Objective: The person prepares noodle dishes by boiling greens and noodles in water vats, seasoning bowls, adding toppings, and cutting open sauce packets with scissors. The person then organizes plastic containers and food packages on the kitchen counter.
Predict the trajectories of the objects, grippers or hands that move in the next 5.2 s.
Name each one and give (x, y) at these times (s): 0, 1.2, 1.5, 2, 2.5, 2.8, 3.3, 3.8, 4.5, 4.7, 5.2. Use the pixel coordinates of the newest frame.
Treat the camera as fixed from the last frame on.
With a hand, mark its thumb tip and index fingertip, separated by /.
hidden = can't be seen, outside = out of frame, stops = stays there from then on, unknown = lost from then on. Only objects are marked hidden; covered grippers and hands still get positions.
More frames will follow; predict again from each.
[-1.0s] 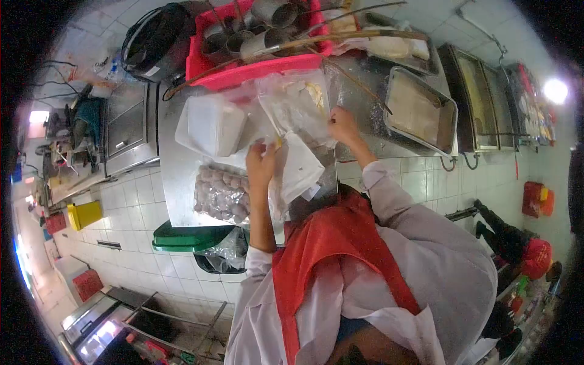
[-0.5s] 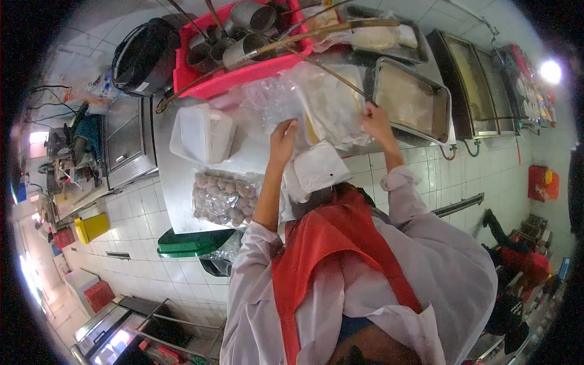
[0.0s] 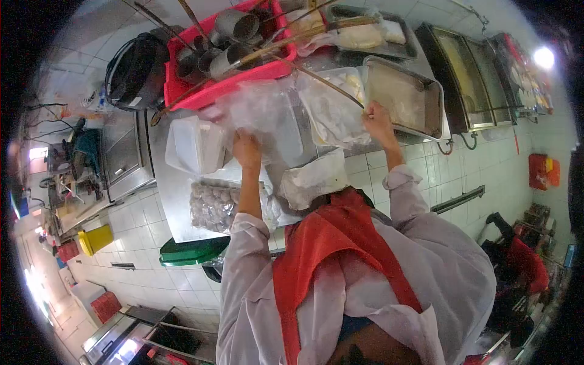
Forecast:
plastic tub of wrapped dough sheets: (334, 108) (323, 93) stops
white wrapping paper: (315, 179) (262, 150) (257, 187) (232, 303) (226, 259) (238, 255) (236, 259) (236, 259) hidden hidden hidden
clear plastic bag: (248, 109) (265, 115) (277, 202) (238, 299) (222, 260) (233, 256) (231, 258) (231, 258) hidden hidden hidden
translucent plastic lid: (276, 132) (276, 132) (276, 132) (261, 148) (267, 146) (267, 146) (267, 146) (273, 139) (305, 132) (316, 111) (323, 98)
small white paper label: (295, 192) (295, 192) (295, 192) (295, 192) hidden hidden hidden (281, 191) hidden hidden hidden
left hand: (260, 133)/(251, 127) (250, 143)/(248, 127) (262, 178)/(245, 172) (218, 303)/(217, 305) (224, 249)/(220, 255) (233, 247)/(235, 248) (239, 282)/(241, 278) (283, 185)/(277, 180) (284, 132)/(280, 126) (294, 103)/(286, 101) (171, 98)/(164, 103)
right hand: (364, 111)/(370, 108) (271, 144)/(264, 125) (254, 181)/(244, 173) (282, 165)/(279, 147) (288, 229)/(287, 226) (256, 261)/(257, 259) (238, 282)/(233, 280) (263, 129)/(262, 101) (336, 183)/(334, 168) (341, 134)/(353, 111) (322, 19)/(323, 15)

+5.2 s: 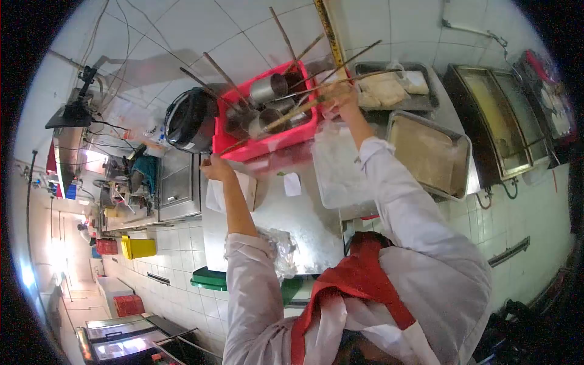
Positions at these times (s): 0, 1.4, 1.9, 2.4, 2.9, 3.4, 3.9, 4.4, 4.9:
metal ladle with long wooden handle: (267, 123) (264, 121) (286, 111) (291, 133) hidden hidden hidden hidden hidden
metal ladle with dark handle: (235, 125) (239, 103) (249, 113) (273, 132) hidden hidden hidden hidden hidden
left hand: (214, 152)/(208, 155) (233, 77)/(226, 73) (211, 103)/(201, 99) (361, 237)/(362, 240) (510, 274)/(504, 276) (548, 267)/(546, 266) unknown
right hand: (335, 83)/(338, 78) (270, 111)/(275, 115) (276, 118)/(276, 103) (452, 245)/(452, 243) (502, 292)/(496, 295) (552, 272)/(551, 273) unknown

